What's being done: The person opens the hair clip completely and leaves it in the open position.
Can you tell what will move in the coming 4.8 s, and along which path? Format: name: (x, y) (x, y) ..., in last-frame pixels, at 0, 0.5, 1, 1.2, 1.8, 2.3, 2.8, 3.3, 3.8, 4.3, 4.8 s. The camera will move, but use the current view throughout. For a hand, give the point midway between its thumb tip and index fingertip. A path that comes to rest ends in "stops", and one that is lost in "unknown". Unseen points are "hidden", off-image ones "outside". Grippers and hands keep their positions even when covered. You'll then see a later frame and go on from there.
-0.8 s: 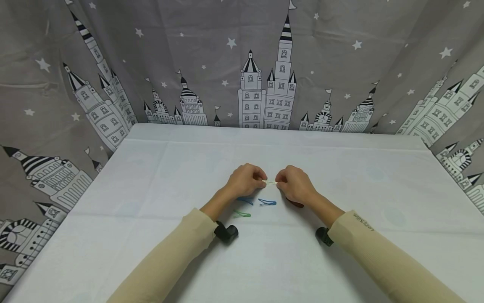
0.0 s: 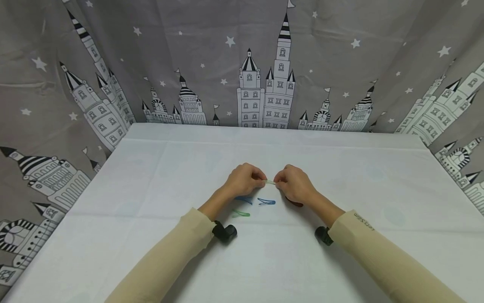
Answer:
pale yellow hair clip: (270, 183) (269, 181) (271, 186) (273, 192) (272, 206) (272, 210) (271, 211) (269, 212) stops
left hand: (256, 182) (256, 182) (257, 187) (259, 193) (258, 207) (259, 211) (258, 213) (256, 212) stops
right hand: (266, 184) (265, 183) (265, 187) (267, 195) (267, 208) (266, 212) (265, 213) stops

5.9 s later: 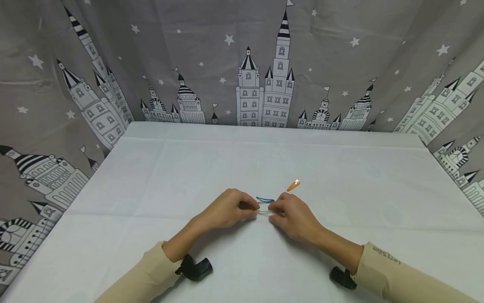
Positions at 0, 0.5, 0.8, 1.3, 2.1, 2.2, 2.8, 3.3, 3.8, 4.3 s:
left hand: (249, 212) (249, 212) (248, 212) (254, 208) (273, 193) (274, 193) (277, 195) (277, 198) stops
right hand: (260, 214) (260, 214) (261, 214) (262, 212) (292, 198) (293, 199) (292, 203) stops

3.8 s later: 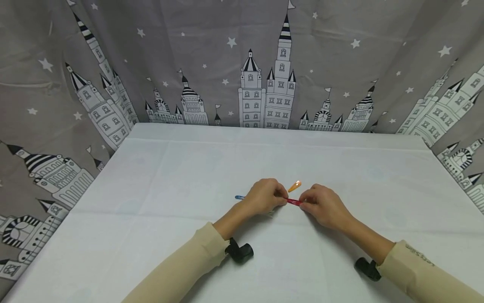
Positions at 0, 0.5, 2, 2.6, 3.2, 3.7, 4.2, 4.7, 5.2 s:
red hair clip: (294, 202) (293, 201) (287, 204) (283, 213) (283, 217) (283, 216) (284, 215) (289, 209) (291, 203)
left hand: (277, 200) (277, 201) (272, 204) (270, 213) (269, 218) (270, 218) (272, 217) (276, 210) (278, 204)
right hand: (290, 205) (290, 205) (281, 207) (277, 215) (277, 219) (278, 219) (280, 218) (286, 211) (287, 205)

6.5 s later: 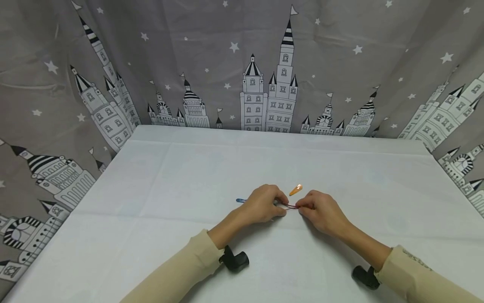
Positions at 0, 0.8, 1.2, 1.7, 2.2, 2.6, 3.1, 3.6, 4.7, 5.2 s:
left hand: (277, 208) (278, 207) (278, 206) (279, 203) (280, 191) stops
right hand: (288, 209) (289, 209) (290, 208) (292, 204) (294, 188) (292, 185) (292, 188) (291, 190) (291, 194) (291, 195)

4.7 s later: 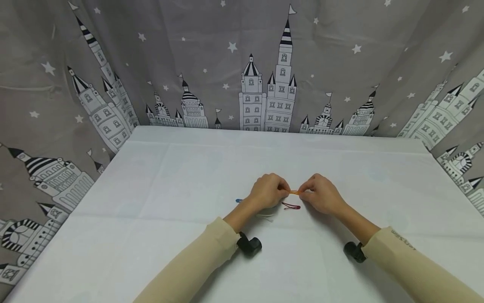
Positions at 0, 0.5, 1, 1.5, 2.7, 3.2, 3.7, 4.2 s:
orange hair clip: (295, 193) (295, 192) (293, 192) (288, 200) (292, 221) (293, 224) (292, 226) (295, 221)
left hand: (280, 192) (280, 191) (278, 192) (272, 200) (279, 222) (280, 226) (282, 228) (283, 224)
right hand: (290, 194) (290, 195) (289, 195) (283, 205) (286, 223) (288, 227) (290, 228) (291, 222)

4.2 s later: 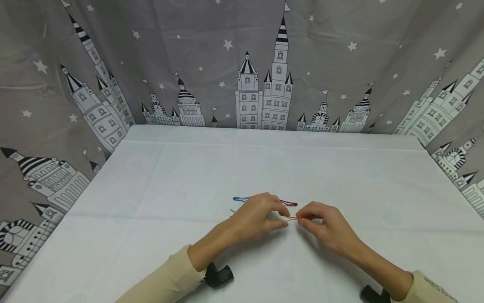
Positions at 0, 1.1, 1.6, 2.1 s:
left hand: (279, 221) (273, 215) stops

